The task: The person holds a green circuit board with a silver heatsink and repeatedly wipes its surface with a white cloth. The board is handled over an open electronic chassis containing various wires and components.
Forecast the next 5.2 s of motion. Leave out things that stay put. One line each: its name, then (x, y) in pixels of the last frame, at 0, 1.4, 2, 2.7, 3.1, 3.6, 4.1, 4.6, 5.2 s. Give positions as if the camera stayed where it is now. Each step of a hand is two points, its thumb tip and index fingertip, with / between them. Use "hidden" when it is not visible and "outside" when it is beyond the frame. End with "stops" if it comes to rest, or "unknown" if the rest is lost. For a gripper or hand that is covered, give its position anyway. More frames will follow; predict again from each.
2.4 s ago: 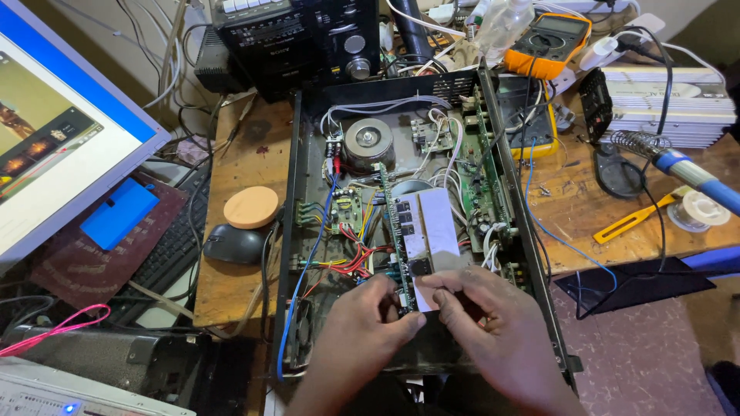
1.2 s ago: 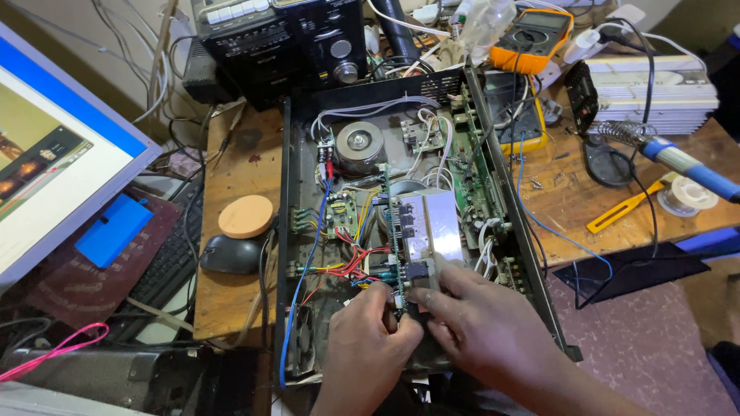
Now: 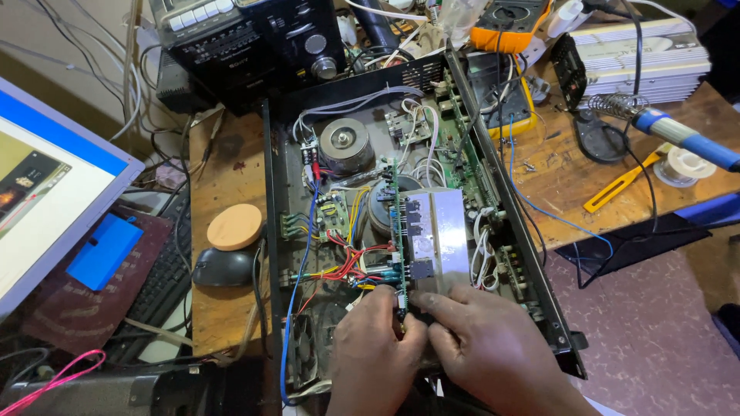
green circuit board with silver heatsink: (429, 238) (424, 244) (422, 244) (431, 246) (410, 242) (380, 245) stops
left hand: (409, 319)/(392, 322) (401, 318)/(390, 310) (389, 307)/(399, 312) (404, 311)/(403, 308) (411, 318)/(405, 309) (399, 307)/(397, 291) (393, 303)/(396, 302) stops
right hand: (437, 326)/(417, 299) (434, 300)/(458, 249) (434, 302)/(457, 249) (441, 300)/(462, 257) (425, 293)/(445, 251) (407, 291)/(409, 239) (414, 294)/(416, 235) (420, 290)/(422, 235) (421, 291)/(424, 234)

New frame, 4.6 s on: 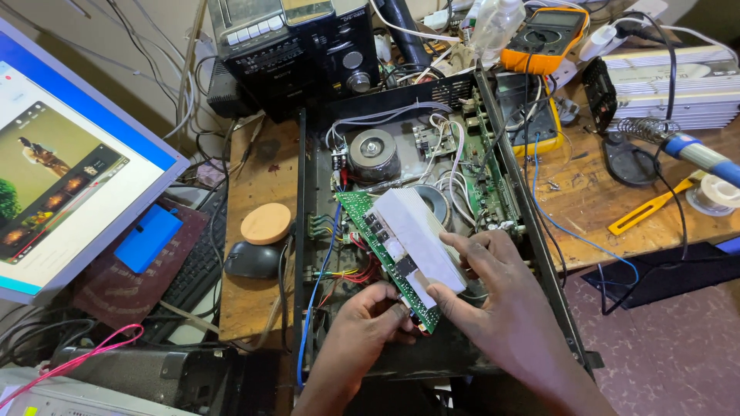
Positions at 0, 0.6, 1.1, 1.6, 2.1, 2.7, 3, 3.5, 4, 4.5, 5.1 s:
green circuit board with silver heatsink: (402, 248) (404, 248) (417, 249) (418, 249) (417, 250) (418, 250) (421, 250) (421, 250) (418, 244) stops
left hand: (412, 302)/(414, 304) (412, 303)/(413, 307) (418, 307)/(416, 307) (405, 318)/(416, 305) (418, 310)/(418, 310) (413, 314)/(412, 307) (415, 309)/(414, 303) (434, 319)/(421, 308) (418, 317)/(400, 305) (428, 320)/(425, 299) (432, 325)/(434, 308)

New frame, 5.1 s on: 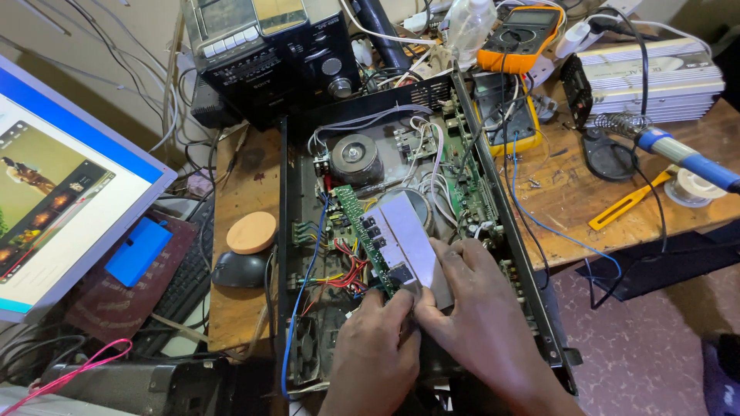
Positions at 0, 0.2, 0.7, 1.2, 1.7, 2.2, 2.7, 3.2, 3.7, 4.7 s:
left hand: (413, 327)/(415, 311) (417, 316)/(413, 303) (416, 308)/(409, 299) (399, 311)/(376, 307) (399, 317)/(378, 306) (377, 318)/(380, 305) (385, 317)/(384, 308) (385, 313)/(380, 308) (392, 321)/(382, 308) (408, 316)/(394, 302)
right hand: (424, 291)/(426, 238) (424, 291)/(428, 236) (415, 290)/(424, 237) (412, 293)/(417, 240) (420, 308)/(397, 288) (416, 304)/(402, 291) (420, 312)/(398, 303) (418, 321)/(400, 309) (408, 326)/(405, 298) (421, 315)/(418, 295)

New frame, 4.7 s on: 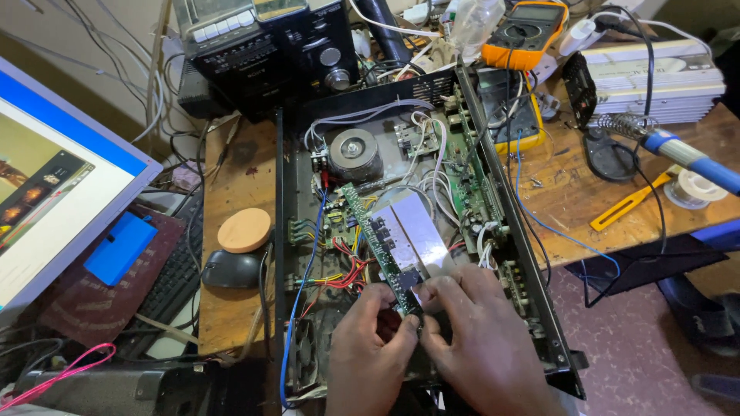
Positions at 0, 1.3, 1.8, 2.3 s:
green circuit board with silver heatsink: (401, 242) (407, 237) (376, 253) (372, 255)
left hand: (414, 321)/(400, 306) (421, 310)/(402, 295) (389, 308)/(386, 299) (391, 302)/(386, 290)
right hand: (428, 320)/(426, 299) (429, 319)/(430, 295) (413, 310)/(425, 261) (407, 302)/(420, 247)

